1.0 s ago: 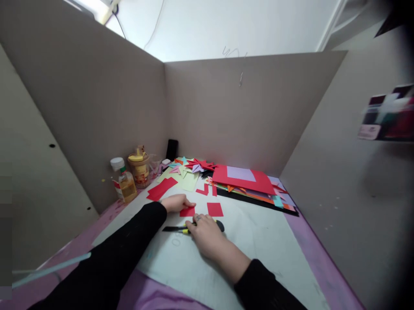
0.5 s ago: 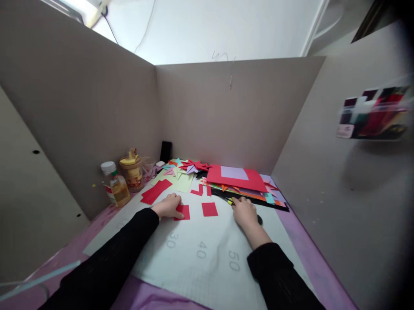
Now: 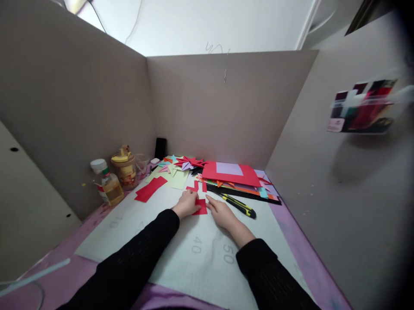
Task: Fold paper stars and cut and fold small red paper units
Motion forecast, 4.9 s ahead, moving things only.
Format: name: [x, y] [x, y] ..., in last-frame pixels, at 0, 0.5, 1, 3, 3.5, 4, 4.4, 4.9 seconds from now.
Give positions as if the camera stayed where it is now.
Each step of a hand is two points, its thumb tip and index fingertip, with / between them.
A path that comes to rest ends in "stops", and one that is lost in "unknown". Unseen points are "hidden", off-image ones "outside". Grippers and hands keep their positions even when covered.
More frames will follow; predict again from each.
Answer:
small red paper square: [200, 207] [203, 198] [201, 203] [207, 199] stops
small red paper square: [202, 208] [204, 199] [201, 203] [207, 200] stops
red rectangular paper strip: [151, 188] [151, 188] [151, 188] [178, 194] [178, 196] [172, 190] [178, 191] [182, 194]
left hand: [200, 206]/[198, 201] [200, 199]/[200, 194] [198, 201]/[197, 207] [176, 195]/[170, 195] [178, 196]/[172, 196] [173, 188]/[170, 191] [179, 196]/[179, 192] [183, 200]/[185, 194]

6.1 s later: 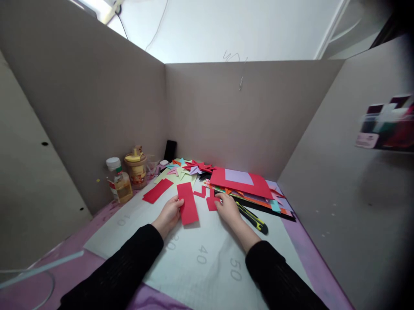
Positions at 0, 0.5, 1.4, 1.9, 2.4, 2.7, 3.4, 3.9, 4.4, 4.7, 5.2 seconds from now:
small red paper square: [212, 203] [214, 208] [195, 206] [195, 207] [195, 207] [195, 207] [194, 209] [194, 212] [196, 217] [196, 218] hidden
red rectangular paper strip: [188, 203] [189, 207] [197, 197] [197, 201] [197, 199] [196, 200] [195, 198] [193, 200] [196, 205] [197, 207] [197, 210]
left hand: [187, 202]/[189, 195] [188, 204]/[190, 198] [189, 203]/[191, 199] [190, 209]/[189, 214] [191, 210]/[191, 214] [190, 209]/[189, 214] [189, 208]/[188, 215] [191, 205]/[191, 206] [194, 209]/[194, 208] [193, 210]/[193, 209] [193, 206]/[192, 203]
right hand: [218, 202]/[215, 197] [212, 208]/[212, 204] [201, 205]/[199, 205] [200, 205]/[197, 201] [203, 205]/[200, 207] [202, 204]/[197, 204] [201, 206]/[199, 210] [198, 208]/[202, 214] [198, 209]/[200, 208] [197, 210]/[196, 204] [202, 207]/[201, 203]

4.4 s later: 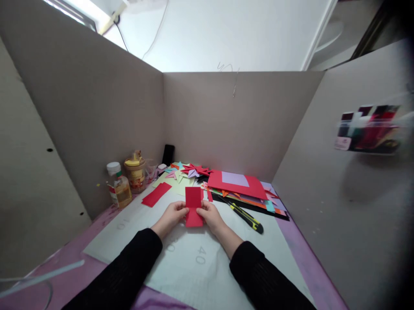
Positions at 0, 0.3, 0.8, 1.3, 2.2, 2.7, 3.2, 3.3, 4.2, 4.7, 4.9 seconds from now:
red rectangular paper strip: [194, 206] [195, 208] [195, 211] [191, 209] [192, 199] [192, 210] [193, 213] [194, 213] [191, 213] [191, 220] [190, 215]
left hand: [192, 210]/[192, 209] [191, 210]/[191, 210] [191, 207]/[190, 205] [190, 208]/[190, 204] [193, 208]/[189, 209] [194, 209]/[194, 206] [192, 207]/[193, 210] [192, 207]/[194, 208] [191, 207]/[184, 203] [192, 211]/[192, 211] [189, 207]/[189, 211]

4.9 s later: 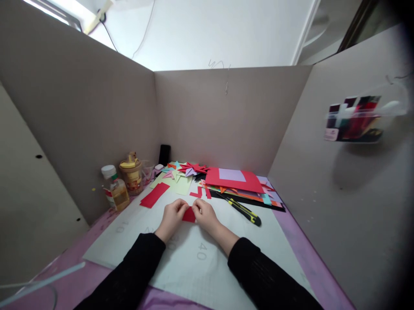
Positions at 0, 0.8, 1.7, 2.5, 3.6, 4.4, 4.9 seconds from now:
red rectangular paper strip: [190, 214] [192, 211] [187, 210] [193, 204] [208, 195] [190, 205] [190, 215]
left hand: [188, 206]/[188, 211] [189, 207]/[187, 198] [185, 203]/[185, 203] [184, 204]/[185, 200] [174, 197]/[168, 190] [189, 203]/[185, 204] [185, 207]/[186, 204]
right hand: [194, 208]/[193, 212] [196, 203]/[200, 209] [195, 207]/[196, 204] [201, 203]/[203, 195] [211, 199]/[212, 196] [194, 208]/[197, 211] [197, 210]/[194, 207]

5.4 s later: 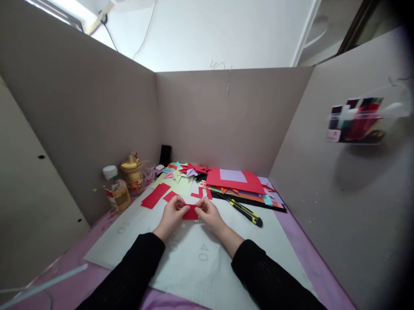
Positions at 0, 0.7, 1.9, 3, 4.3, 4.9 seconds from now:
black and yellow utility knife: [246, 213] [246, 213] [246, 213] [229, 207] [222, 214] [221, 218]
red rectangular paper strip: [191, 212] [182, 204] [188, 202] [195, 213] [192, 208] [192, 208]
left hand: [190, 206]/[184, 206] [179, 198]/[180, 202] [184, 206]/[184, 206] [189, 214]/[196, 217] [186, 214]/[193, 211] [185, 212]/[194, 208]
right hand: [196, 209]/[196, 209] [204, 203]/[202, 207] [211, 196]/[212, 200] [228, 208]/[225, 201] [222, 215]/[215, 210] [221, 220]/[214, 216]

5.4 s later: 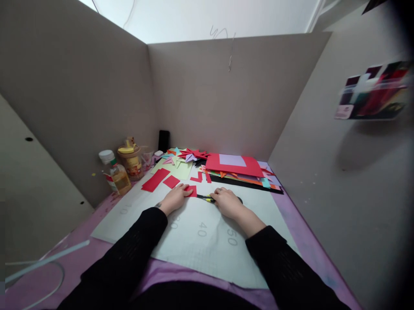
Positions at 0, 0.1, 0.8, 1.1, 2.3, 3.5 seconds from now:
black and yellow utility knife: [217, 201] [218, 202] [219, 196] [219, 195] [215, 197] [225, 186]
left hand: [187, 193]/[194, 191] [186, 194]/[194, 192] [187, 196]/[195, 193] [192, 196]/[193, 200] [189, 196]/[197, 193] [191, 202]/[192, 190]
right hand: [217, 201]/[213, 200] [217, 203]/[213, 201] [219, 198]/[212, 193] [218, 197]/[212, 192] [216, 199]/[209, 196] [226, 188]/[221, 181]

